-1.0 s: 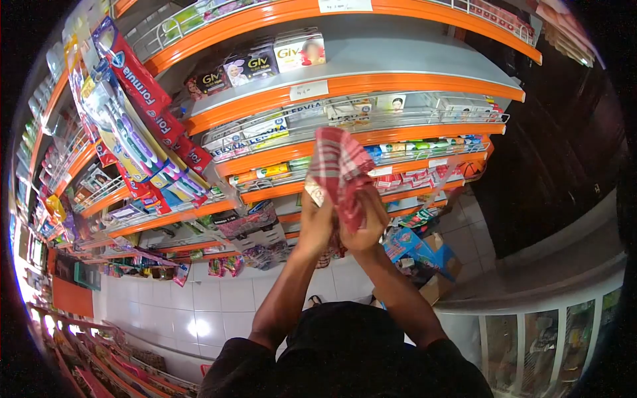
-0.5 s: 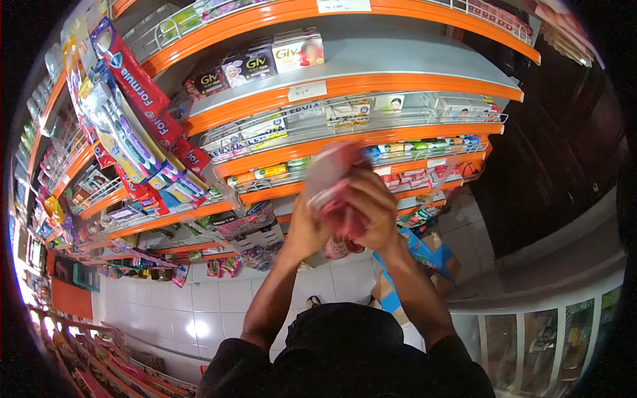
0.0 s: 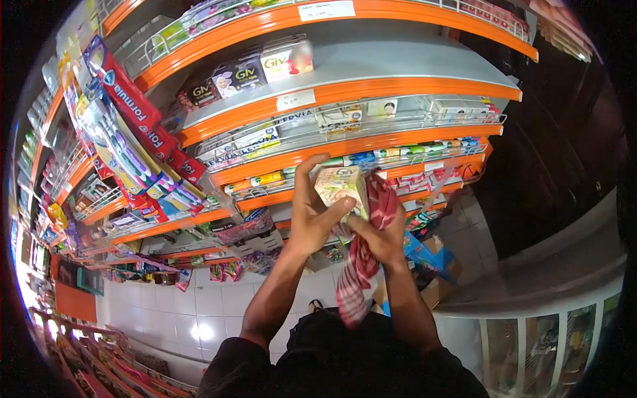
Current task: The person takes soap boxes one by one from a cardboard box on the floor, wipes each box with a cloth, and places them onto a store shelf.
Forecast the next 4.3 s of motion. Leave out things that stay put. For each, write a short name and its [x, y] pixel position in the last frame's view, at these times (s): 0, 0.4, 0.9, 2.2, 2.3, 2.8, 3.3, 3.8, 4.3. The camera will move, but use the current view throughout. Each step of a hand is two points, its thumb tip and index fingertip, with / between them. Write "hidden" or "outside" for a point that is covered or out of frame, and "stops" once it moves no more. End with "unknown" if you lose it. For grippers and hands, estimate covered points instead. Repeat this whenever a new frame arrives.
red plaid cloth: [368, 234] [429, 210] [434, 246] [438, 260] [434, 264] [407, 291] [398, 311] [397, 320] [445, 243]
light green Giv soap box: [341, 192] [378, 99] [354, 53] [326, 40] stops
light green Giv soap box: hidden hidden hidden hidden hidden hidden [411, 281] [407, 290] [425, 247]
left hand: [351, 200]/[329, 160] [379, 109]/[374, 84] [355, 52]/[351, 33] [317, 38]/[319, 20] [319, 40]/[320, 23] [437, 172]/[447, 149] [403, 284]/[404, 281] [404, 292]/[405, 286] [434, 240]/[436, 233]
right hand: [356, 214]/[374, 177] [446, 198]/[461, 182] [455, 232]/[461, 226] [456, 250]/[459, 255] [453, 255]/[457, 255] [435, 291]/[423, 283] [417, 314]/[406, 310] [408, 325]/[403, 321] [433, 254]/[447, 241]

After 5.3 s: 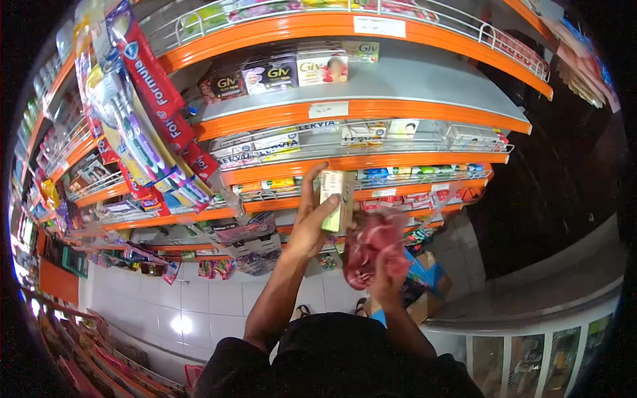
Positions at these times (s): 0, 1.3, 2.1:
red plaid cloth: [376, 247] [364, 243] [387, 202]
light green Giv soap box: [336, 201] [322, 188] [348, 203]
left hand: [335, 195]/[328, 167] [298, 182]/[325, 170] [340, 193]/[349, 187]
right hand: [379, 255]/[375, 244] [379, 239]/[380, 227] [378, 213]/[377, 201]

